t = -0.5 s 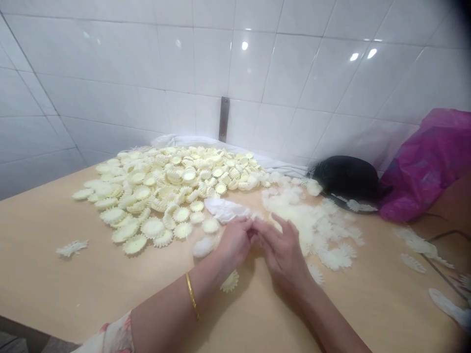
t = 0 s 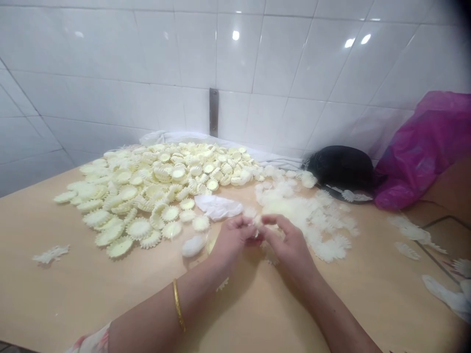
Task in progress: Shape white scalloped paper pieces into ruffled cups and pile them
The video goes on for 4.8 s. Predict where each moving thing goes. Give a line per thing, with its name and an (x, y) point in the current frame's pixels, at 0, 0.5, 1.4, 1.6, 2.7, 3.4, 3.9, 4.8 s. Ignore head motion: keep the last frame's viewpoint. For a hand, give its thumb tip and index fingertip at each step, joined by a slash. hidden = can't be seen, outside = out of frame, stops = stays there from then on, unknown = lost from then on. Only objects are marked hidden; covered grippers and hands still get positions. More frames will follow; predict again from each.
small stack of white scalloped paper pieces: (257, 226) (259, 232) (254, 227) (260, 229) (271, 230) (264, 229) (269, 234) (263, 228)
left hand: (262, 226)/(255, 227) (264, 225)/(252, 232) (258, 220)/(247, 225) (261, 223)/(248, 228) (269, 228)/(261, 233) (268, 230)/(259, 227) (271, 226)/(267, 234) (263, 221)/(261, 230)
right hand: (262, 224)/(262, 222) (262, 229)/(267, 230) (306, 211)/(309, 203) (293, 212)/(291, 210) (302, 210)/(300, 218) (265, 225)/(267, 232) (267, 221)/(273, 238) (265, 229)/(275, 237)

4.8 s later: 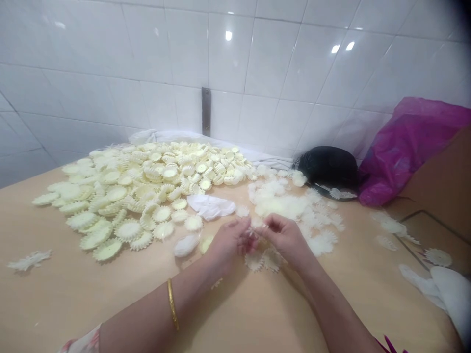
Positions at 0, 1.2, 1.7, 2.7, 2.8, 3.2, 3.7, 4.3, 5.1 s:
small stack of white scalloped paper pieces: (255, 227) (267, 225) (289, 219) (272, 219) (272, 220) (272, 221) (286, 219) (286, 222) (278, 215)
left hand: (255, 220)/(253, 228) (263, 224)/(256, 222) (288, 213)/(283, 221) (269, 216)/(266, 224) (271, 216)/(267, 223) (267, 214)/(262, 220) (281, 213)/(277, 223) (268, 198)/(270, 213) (273, 209)/(266, 216)
right hand: (257, 227)/(266, 234) (294, 216)/(286, 218) (296, 208)/(297, 217) (278, 209)/(290, 228) (276, 210)/(289, 229) (280, 215)/(290, 230) (296, 204)/(303, 221) (291, 213)/(294, 225) (311, 205)/(310, 218)

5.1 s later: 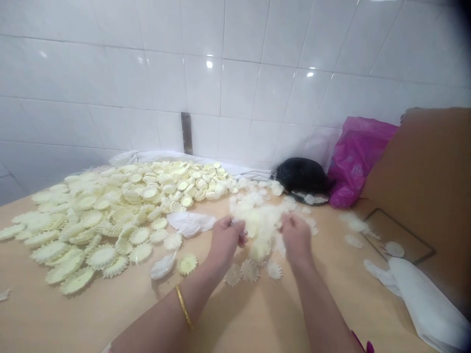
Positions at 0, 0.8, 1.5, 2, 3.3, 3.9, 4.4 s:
pale yellow ruffled paper cup stack: (188, 265) (188, 265) (188, 265) (188, 265) (241, 236) (235, 237) (236, 237)
left hand: (246, 222)/(240, 229) (282, 246)/(268, 222) (287, 296)/(273, 265) (194, 346)/(204, 317) (241, 239)/(240, 240) (240, 232)/(238, 238) (236, 233)/(234, 241)
right hand: (280, 214)/(281, 227) (301, 211)/(292, 215) (285, 219)/(282, 222) (196, 256)/(195, 256) (244, 225)/(244, 232) (237, 232)/(240, 237) (268, 211)/(269, 222)

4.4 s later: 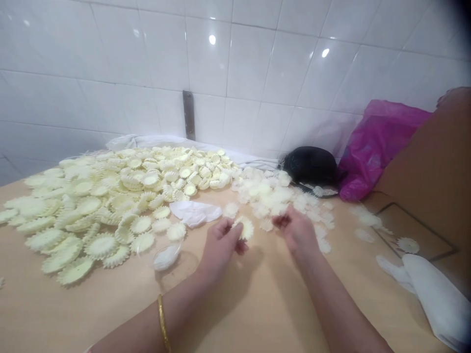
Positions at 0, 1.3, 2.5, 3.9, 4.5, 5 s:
left hand: (246, 225)/(242, 233) (253, 231)/(249, 238) (248, 229)/(244, 229) (245, 228)/(245, 231) (242, 226)/(242, 231) (239, 216)/(241, 224)
right hand: (279, 202)/(279, 214) (249, 223)/(251, 236) (254, 223)/(248, 231) (247, 222)/(258, 231) (282, 211)/(276, 199) (250, 225)/(246, 227)

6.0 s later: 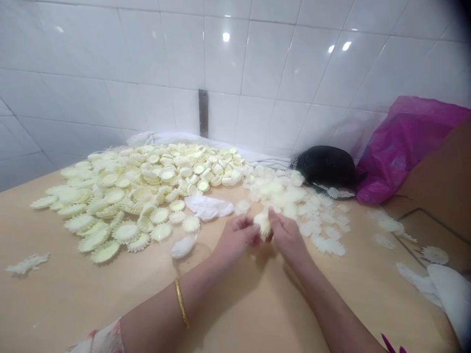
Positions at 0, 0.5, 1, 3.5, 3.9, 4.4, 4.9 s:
pale yellow ruffled paper cup stack: (262, 225) (257, 224) hidden (231, 220) (236, 219) (241, 217) (254, 220)
left hand: (262, 227)/(259, 228) (257, 222)/(258, 227) (252, 212)/(249, 219) (230, 203)/(236, 204) (239, 212)/(233, 213) (241, 210)/(237, 212) (250, 211)/(254, 212)
right hand: (268, 209)/(267, 232) (261, 221)/(260, 230) (255, 227)/(247, 226) (229, 222)/(219, 222) (247, 236)/(230, 215) (250, 233)/(236, 219) (258, 217)/(254, 225)

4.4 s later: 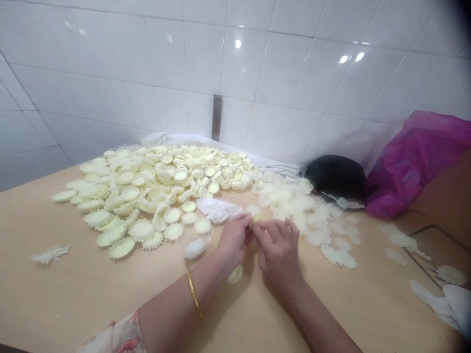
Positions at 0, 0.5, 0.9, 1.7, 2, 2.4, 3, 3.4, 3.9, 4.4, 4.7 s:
pale yellow ruffled paper cup stack: (255, 222) (268, 225) (265, 228) (263, 223) (264, 219) (265, 228) (299, 227) (296, 225) (299, 226) (302, 227) (292, 228)
left hand: (255, 215)/(251, 217) (264, 216)/(267, 218) (267, 227)/(268, 226) (268, 223)/(262, 222) (265, 225)/(259, 219) (266, 233)/(264, 230) (270, 226)/(265, 226) (275, 226)/(269, 232) (276, 230)/(271, 236) stops
right hand: (263, 238)/(249, 223) (272, 223)/(268, 230) (272, 227)/(262, 228) (270, 225)/(263, 214) (275, 224)/(272, 204) (270, 228)/(259, 209) (307, 213)/(298, 224) (293, 214)/(290, 214) (296, 211)/(294, 236) (308, 208)/(297, 229) (301, 212)/(286, 222)

